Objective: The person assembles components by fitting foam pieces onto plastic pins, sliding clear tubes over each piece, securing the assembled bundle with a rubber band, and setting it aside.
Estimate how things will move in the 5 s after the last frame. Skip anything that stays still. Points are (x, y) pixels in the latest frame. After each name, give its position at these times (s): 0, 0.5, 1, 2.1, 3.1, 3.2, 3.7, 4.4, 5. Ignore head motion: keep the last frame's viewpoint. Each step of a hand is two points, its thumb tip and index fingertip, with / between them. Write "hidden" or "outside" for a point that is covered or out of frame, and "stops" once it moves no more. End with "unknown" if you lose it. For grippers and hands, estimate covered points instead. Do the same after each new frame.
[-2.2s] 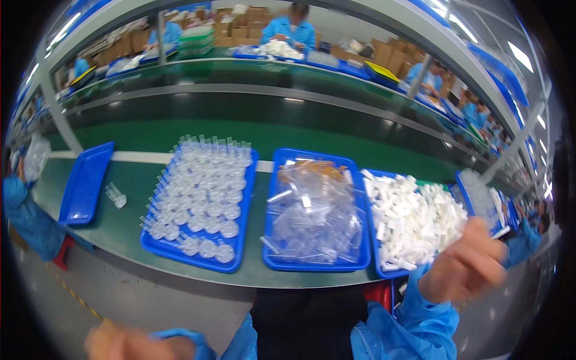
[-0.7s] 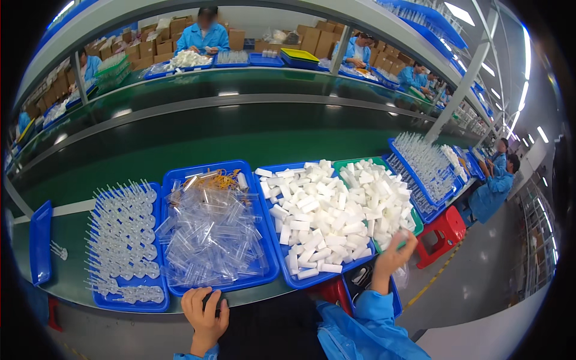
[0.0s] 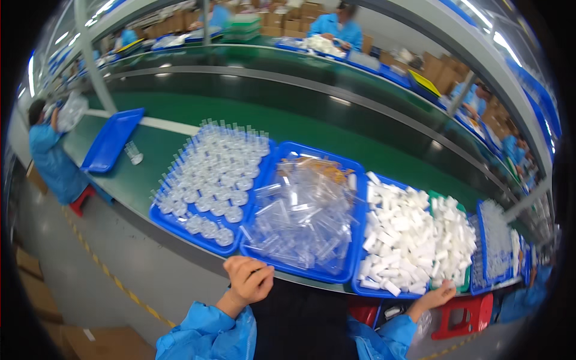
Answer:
white plastic pin base: (224, 236) (222, 236) (224, 226) hidden (183, 223) (186, 220) (191, 231) (319, 275) (321, 269)
white foam piece: hidden (452, 261) (425, 259) hidden (403, 269) (393, 267) (383, 256) (347, 285) (352, 273)
left hand: (268, 272)/(266, 271) (223, 243)/(216, 241) (221, 236)/(213, 230) (110, 322)/(82, 312) (199, 232)/(164, 215) (196, 230)/(163, 213) (197, 240)/(187, 229) (313, 284)/(321, 262) (314, 273)/(317, 252)
right hand: (451, 282)/(451, 281) (453, 271)/(462, 259) (430, 266)/(435, 261) (425, 279)/(429, 274) (410, 272)/(416, 272) (399, 270)/(406, 272) (389, 260)/(395, 260) (356, 285)/(358, 279) (360, 274)/(360, 266)

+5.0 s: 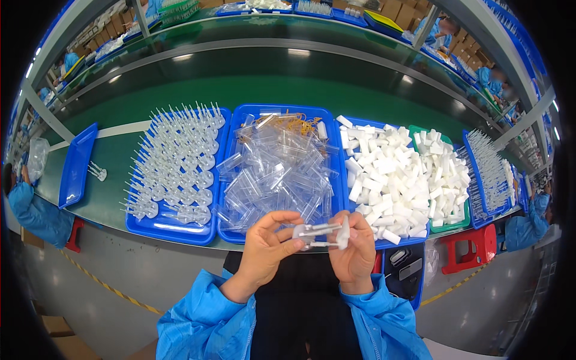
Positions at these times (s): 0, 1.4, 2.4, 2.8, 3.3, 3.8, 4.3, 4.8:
white plastic pin base: (308, 236) (315, 226) (310, 226) (310, 224) (311, 227) (307, 228) (304, 225) (301, 224)
white foam piece: (343, 234) (329, 229) (322, 234) (323, 236) (323, 239) (319, 241) (316, 235) (316, 234)
white foam piece: hidden hidden (382, 203) (375, 202) (325, 224) (321, 228) (318, 222) (320, 220)
right hand: (352, 234)/(350, 225) (343, 232)/(346, 221) (382, 208)/(386, 192) (381, 203)/(382, 196) (338, 231)/(341, 219) (334, 233)/(333, 217) (327, 227)/(335, 212) (332, 225)/(341, 215)

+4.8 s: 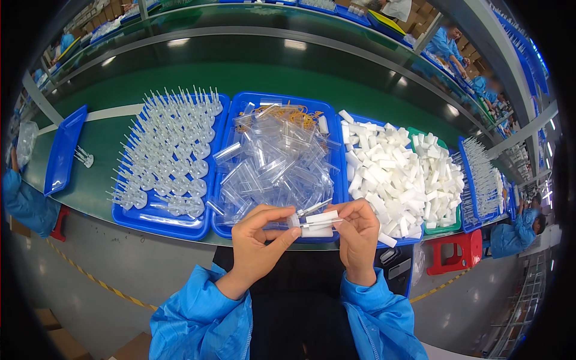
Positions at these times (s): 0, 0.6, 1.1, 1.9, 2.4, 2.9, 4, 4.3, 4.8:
white plastic pin base: (301, 221) (298, 220) (296, 215) (309, 231) (305, 230) (304, 226) (305, 227) (301, 225) (292, 221)
white foam piece: (321, 218) (314, 220) (308, 216) (319, 224) hidden hidden hidden hidden hidden
white foam piece: hidden (387, 241) (387, 239) (349, 223) (321, 230) (322, 226) (322, 235) (319, 232) hidden
white foam piece: hidden hidden hidden hidden hidden (380, 175) (325, 223) (320, 224) (308, 226)
left hand: (296, 231)/(294, 209) (295, 230)/(292, 207) (288, 224)/(285, 204) (304, 245)/(300, 216) (302, 241)/(301, 213) (297, 239)/(296, 218) (303, 242)/(302, 211) (301, 239)/(298, 207) (288, 234)/(286, 210)
right hand: (333, 223)/(342, 213) (326, 228)/(331, 217) (389, 247)/(395, 235) (354, 223)/(363, 215) (343, 241)/(346, 224) (381, 185)/(386, 171) (336, 226)/(327, 215) (338, 225)/(326, 212) (397, 172)/(398, 154)

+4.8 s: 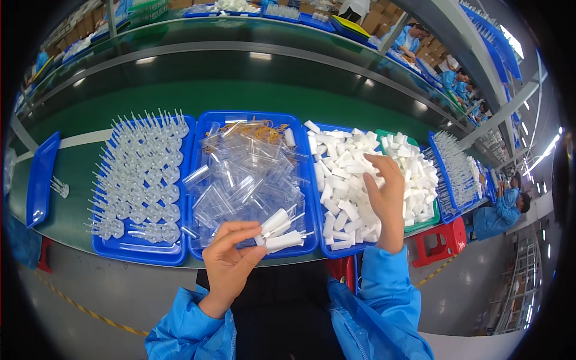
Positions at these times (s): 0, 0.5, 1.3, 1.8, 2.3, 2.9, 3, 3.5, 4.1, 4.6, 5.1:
white plastic pin base: (267, 238) (275, 237) (266, 245) (242, 245) (235, 241) (246, 236) (246, 235) (260, 242) (244, 237) (240, 237) (245, 241)
white foam piece: (284, 240) (292, 245) (285, 252) hidden hidden hidden hidden hidden hidden hidden hidden
white foam piece: hidden (343, 198) (278, 233) (254, 230) hidden hidden hidden hidden hidden hidden hidden
clear plastic tube: hidden hidden hidden hidden (286, 198) (269, 213) (267, 214) (274, 238) hidden hidden hidden
clear plastic tube: hidden hidden hidden hidden hidden hidden hidden hidden hidden (273, 209) (300, 206)
left hand: (265, 251)/(260, 228) (272, 251)/(268, 230) (271, 258)/(265, 230) (250, 260)/(240, 235) (229, 248)/(232, 225) (243, 244)/(245, 219) (247, 245)/(242, 217) (256, 251)/(253, 227) (255, 250)/(248, 224) (249, 254)/(237, 229) (262, 257)/(251, 235)
right hand: (368, 177)/(368, 159) (348, 195)/(343, 182) (306, 242)/(298, 228) (276, 204)/(276, 184) (278, 207)/(278, 186) (270, 230)/(269, 217) (271, 229)/(270, 220) (256, 239)/(264, 223) (285, 217)/(286, 201) (275, 212)/(273, 197) (321, 204)/(315, 195)

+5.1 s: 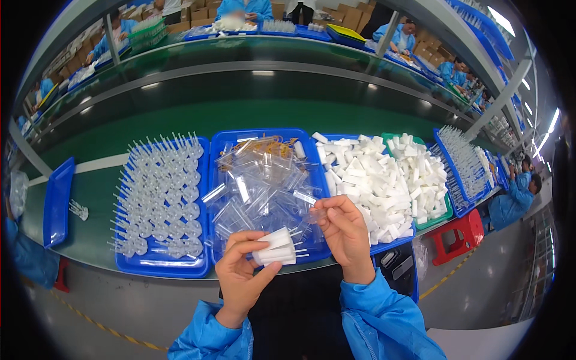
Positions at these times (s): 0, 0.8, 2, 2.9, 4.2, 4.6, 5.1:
white plastic pin base: (264, 250) (269, 253) (266, 252) (261, 255) (265, 258) (264, 257) (280, 245)
clear plastic tube: (312, 214) (307, 249) (305, 245) (304, 246) (304, 243) (298, 245) (292, 222)
left hand: (281, 264)/(269, 245) (288, 264)/(277, 242) (284, 260)/(276, 245) (281, 262)/(271, 248) (284, 265)/(280, 249) (283, 262)/(279, 247) (286, 256)/(280, 233)
right hand: (332, 210)/(326, 202) (323, 243)/(317, 226) (324, 235)/(313, 221) (322, 238)/(319, 224) (318, 240)/(318, 227) (312, 238)/(311, 224) (273, 256)/(302, 204)

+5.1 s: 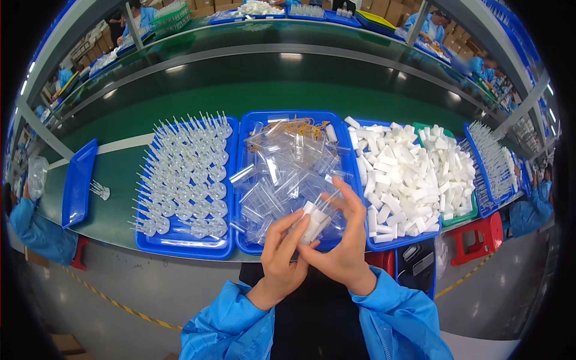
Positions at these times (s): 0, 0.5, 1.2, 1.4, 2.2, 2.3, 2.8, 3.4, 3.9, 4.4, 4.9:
white plastic pin base: (308, 229) (303, 233) (268, 229) (271, 230) (279, 238) (282, 240) (279, 241) (280, 241) (280, 241) (283, 246) (284, 246)
clear plastic tube: (323, 207) (312, 222) (284, 228) (287, 230) hidden hidden hidden hidden hidden hidden hidden
clear plastic tube: hidden hidden (326, 211) (341, 209) (335, 220) (324, 226) (316, 257) (329, 233) stops
left hand: (312, 241)/(310, 218) (312, 241)/(297, 218) (277, 240)/(267, 230) (284, 242)/(269, 231) (298, 246)/(289, 230) (303, 248)/(293, 231) (297, 247)/(288, 231) (300, 248)/(290, 234) (298, 247)/(290, 234) (302, 251)/(296, 236) (305, 253)/(300, 241)
right hand: (300, 241)/(335, 188) (305, 244)/(327, 204) (314, 216)/(318, 197) (327, 215)/(337, 194) (344, 236)/(350, 225) (337, 237)/(343, 223) (327, 259)/(325, 248) (344, 231)/(339, 219) (340, 231)/(336, 217) stops

